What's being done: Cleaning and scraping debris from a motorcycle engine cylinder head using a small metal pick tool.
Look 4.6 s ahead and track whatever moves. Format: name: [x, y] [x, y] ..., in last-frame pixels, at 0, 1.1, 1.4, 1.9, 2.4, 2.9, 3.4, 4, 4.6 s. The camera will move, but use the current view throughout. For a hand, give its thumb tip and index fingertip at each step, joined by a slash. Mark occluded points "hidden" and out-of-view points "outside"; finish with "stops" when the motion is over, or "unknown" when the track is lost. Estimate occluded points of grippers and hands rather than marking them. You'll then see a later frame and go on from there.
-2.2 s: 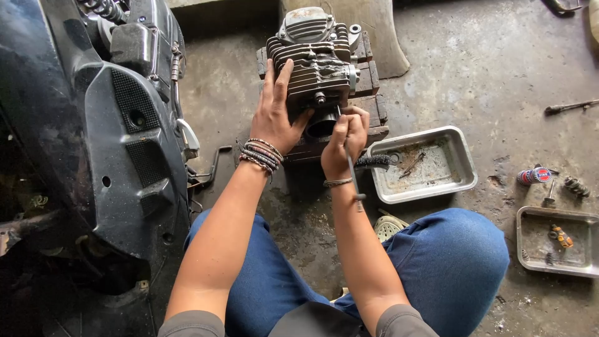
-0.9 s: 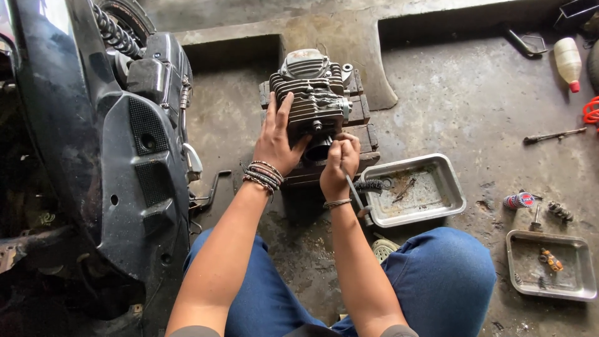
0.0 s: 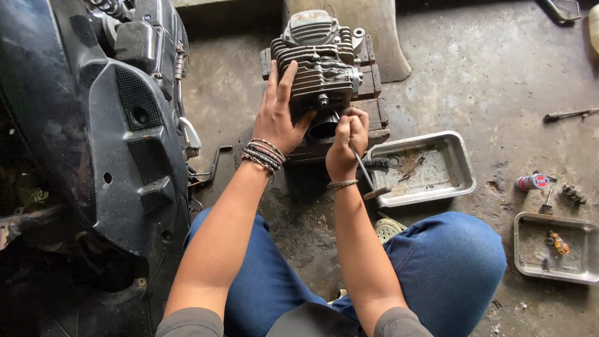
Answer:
metal T-handle scraping tool: [360, 163] [369, 158] [373, 155] [371, 157] stops
right hand: [343, 121]/[337, 132] [349, 116]/[341, 126] [355, 117]/[344, 114] [354, 117]/[345, 116] [354, 117]/[344, 134] [355, 116]/[346, 134] [357, 116]/[348, 135] [353, 117]/[344, 128] [350, 119]/[343, 128]

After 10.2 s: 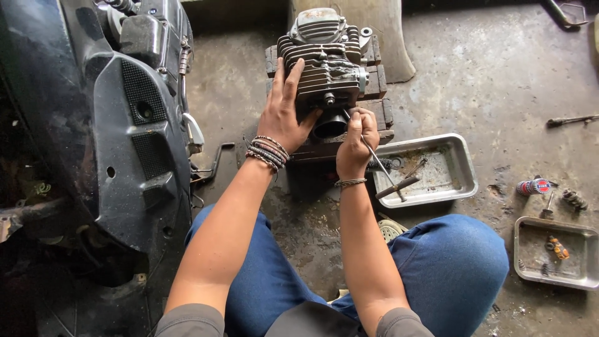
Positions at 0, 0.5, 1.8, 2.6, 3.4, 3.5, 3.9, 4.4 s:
metal T-handle scraping tool: [374, 156] [372, 160] [371, 160] [371, 158] [376, 160] [367, 167] stops
right hand: [357, 116]/[346, 122] [355, 120]/[347, 128] [357, 118]/[346, 124] [352, 116]/[345, 131] [358, 119]/[347, 124] [354, 122]/[345, 142] [359, 123]/[350, 140] [360, 119]/[349, 137]

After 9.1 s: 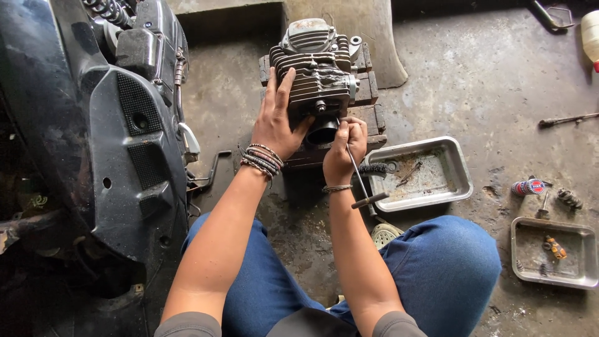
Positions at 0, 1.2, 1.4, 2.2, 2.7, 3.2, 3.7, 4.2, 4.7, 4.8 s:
right hand: [344, 122]/[337, 137] [346, 123]/[337, 138] [346, 122]/[337, 138] [344, 124]/[336, 132] [342, 123]/[335, 137] [343, 123]/[335, 136] [345, 122]/[338, 131] stops

